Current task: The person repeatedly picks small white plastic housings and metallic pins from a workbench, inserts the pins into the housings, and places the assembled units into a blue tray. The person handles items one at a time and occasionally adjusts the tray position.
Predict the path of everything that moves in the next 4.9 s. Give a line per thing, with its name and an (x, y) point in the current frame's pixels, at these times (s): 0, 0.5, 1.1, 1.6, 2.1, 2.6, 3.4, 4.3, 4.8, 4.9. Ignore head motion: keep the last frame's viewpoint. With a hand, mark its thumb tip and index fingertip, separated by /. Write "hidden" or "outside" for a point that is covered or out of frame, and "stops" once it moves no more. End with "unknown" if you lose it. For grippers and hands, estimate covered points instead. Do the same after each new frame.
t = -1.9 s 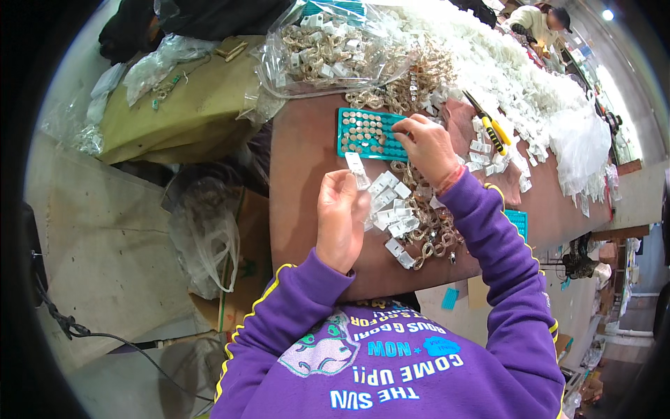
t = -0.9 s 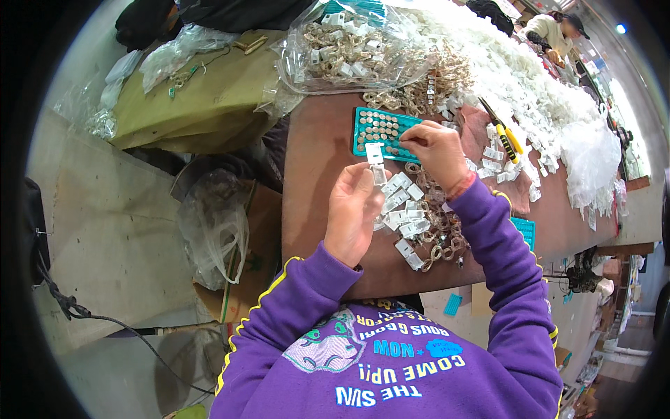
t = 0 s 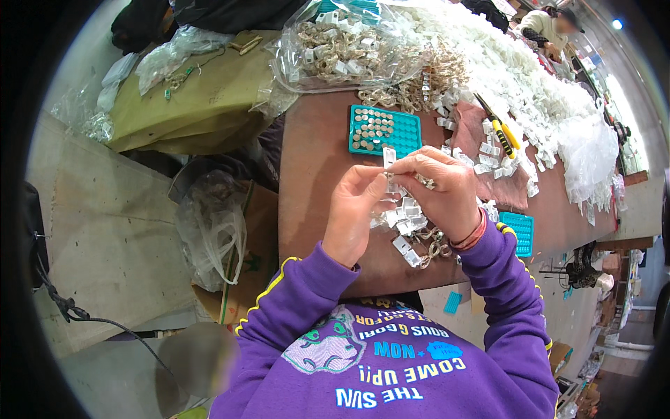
white plastic battery housing with wire: (389, 166) (373, 166) (375, 165) (390, 166) (382, 167) (398, 185) (404, 187) (391, 184) (398, 186) (400, 187)
left hand: (383, 175)/(383, 173) (363, 170)/(367, 167) (364, 169)/(368, 166) (381, 177)/(384, 173) (372, 173)/(378, 168) (385, 177)/(397, 171) (398, 192)/(405, 183) (378, 182)/(387, 170) (387, 185)/(394, 172) (388, 185)/(395, 173)
right hand: (399, 178)/(396, 167) (406, 136)/(403, 123) (406, 142)/(406, 138) (399, 174)/(398, 165) (398, 187)/(384, 178) (402, 179)/(403, 165) (408, 202)/(407, 183) (486, 184)/(488, 181) (460, 181)/(456, 175) (439, 181)/(436, 177)

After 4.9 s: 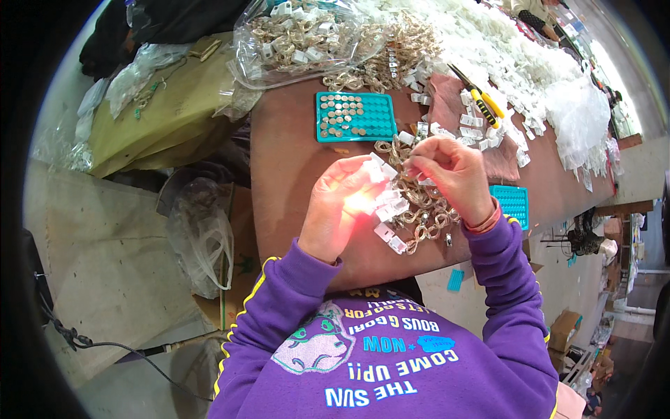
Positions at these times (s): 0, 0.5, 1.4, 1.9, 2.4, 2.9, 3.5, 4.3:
white plastic battery housing with wire: (374, 172) (378, 176) (379, 180) (452, 254) hidden hidden hidden hidden
white hinged plastic battery housing: hidden hidden hidden hidden hidden hidden (345, 149) (355, 213)
coiled LED light wire: hidden hidden hidden hidden hidden hidden (425, 131) (439, 158)
left hand: (360, 172)/(367, 158) (364, 173)/(374, 163) (367, 177)/(378, 170) (430, 264)/(452, 262) (399, 108)/(401, 96) (394, 91)/(405, 83) (356, 166)/(356, 160) (352, 210)/(360, 196)
right hand: (416, 161)/(413, 156) (391, 170)/(392, 168) (392, 178)/(396, 174) (480, 173)/(477, 167) (469, 217)/(466, 214) (462, 203)/(462, 198) (430, 133)/(431, 120) (453, 153)/(444, 146)

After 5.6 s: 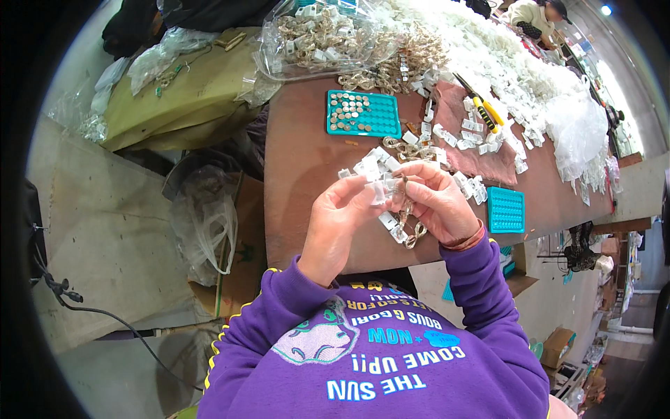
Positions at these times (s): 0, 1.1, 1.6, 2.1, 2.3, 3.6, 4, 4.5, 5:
white hinged plastic battery housing: (381, 191) (399, 213) (386, 196) (381, 201) (379, 197) (382, 192) (383, 185) (346, 137) (344, 138)
coiled LED light wire: (405, 204) (409, 244) (407, 210) (397, 225) (379, 228) (381, 229) (377, 217) hidden hidden
left hand: (366, 189)/(372, 176) (392, 225)/(390, 211) (380, 198)/(373, 191) (371, 198)/(365, 191) (360, 186)/(366, 186) (369, 186)/(363, 182) (363, 175)/(369, 174) (342, 141)/(341, 141) (338, 144)/(340, 143)
right hand: (411, 187)/(396, 174) (399, 229)/(395, 214) (401, 209)/(405, 202) (388, 216)/(387, 213) (383, 214)/(379, 212) (386, 207)/(384, 205) (383, 205)/(381, 197) (384, 100)/(380, 92) (368, 102)/(369, 97)

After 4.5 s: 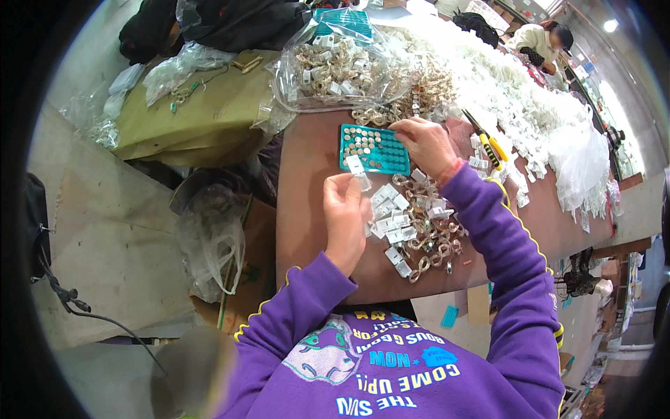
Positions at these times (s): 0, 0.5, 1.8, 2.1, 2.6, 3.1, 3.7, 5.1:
left hand: (354, 177)/(353, 176) (350, 180)/(352, 178) (362, 189)/(363, 174) (364, 196)/(358, 174) (357, 191)/(355, 176) (334, 174)/(335, 160) (337, 172)/(339, 159) (359, 189)/(361, 178)
right hand: (395, 136)/(392, 128) (380, 137)/(380, 131) (359, 159)/(361, 165) (362, 168)/(364, 169) (345, 187)/(344, 181) (363, 135)/(364, 133) (354, 128)/(356, 129) (341, 125)/(341, 119)

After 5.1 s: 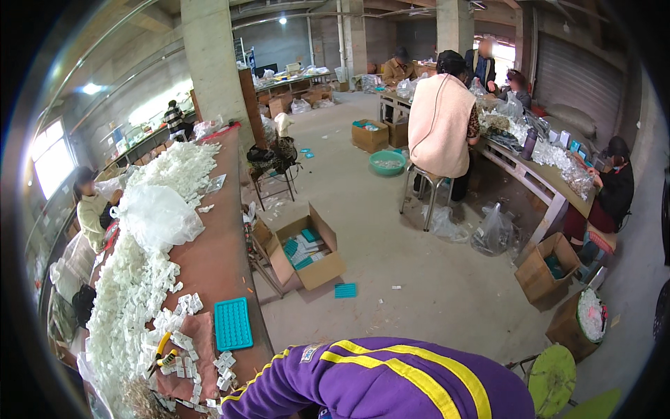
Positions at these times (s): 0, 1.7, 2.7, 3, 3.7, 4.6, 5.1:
right hand: outside outside outside outside (178, 365)/(171, 364) (198, 370)/(194, 369) (196, 369)/(193, 369)

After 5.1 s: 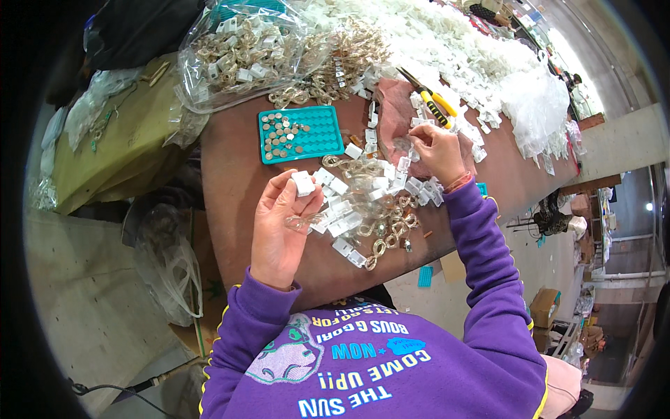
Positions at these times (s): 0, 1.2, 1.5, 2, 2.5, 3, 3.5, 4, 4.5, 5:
white hinged plastic battery housing: (303, 183) (322, 189) (324, 192) (325, 195) (350, 221) hidden hidden hidden hidden hidden
white hinged plastic battery housing: hidden hidden hidden hidden hidden hidden (343, 99) (282, 215) (290, 220) (314, 228)
coiled LED light wire: (298, 223) (318, 222) (316, 225) (315, 229) (315, 253) hidden hidden hidden hidden hidden
coiled LED light wire: hidden hidden hidden hidden hidden hidden hidden (391, 145) (389, 167) (344, 215)
left hand: (286, 184)/(293, 174) (309, 187)/(315, 175) (309, 187)/(320, 179) (312, 192)/(323, 183) (337, 212)/(345, 205) (371, 116)/(358, 104) (341, 109)/(336, 85) (292, 224)/(298, 186) (300, 217)/(303, 196) (335, 221)/(324, 219)
right hand: (413, 139)/(412, 135) (331, 185)/(333, 179) (332, 188)/(333, 183) (337, 192)/(340, 188) (381, 207)/(383, 195) (399, 234)/(401, 229) (398, 166)/(399, 153) (405, 136)/(399, 128) (399, 152)/(392, 141) (346, 204)/(336, 194)

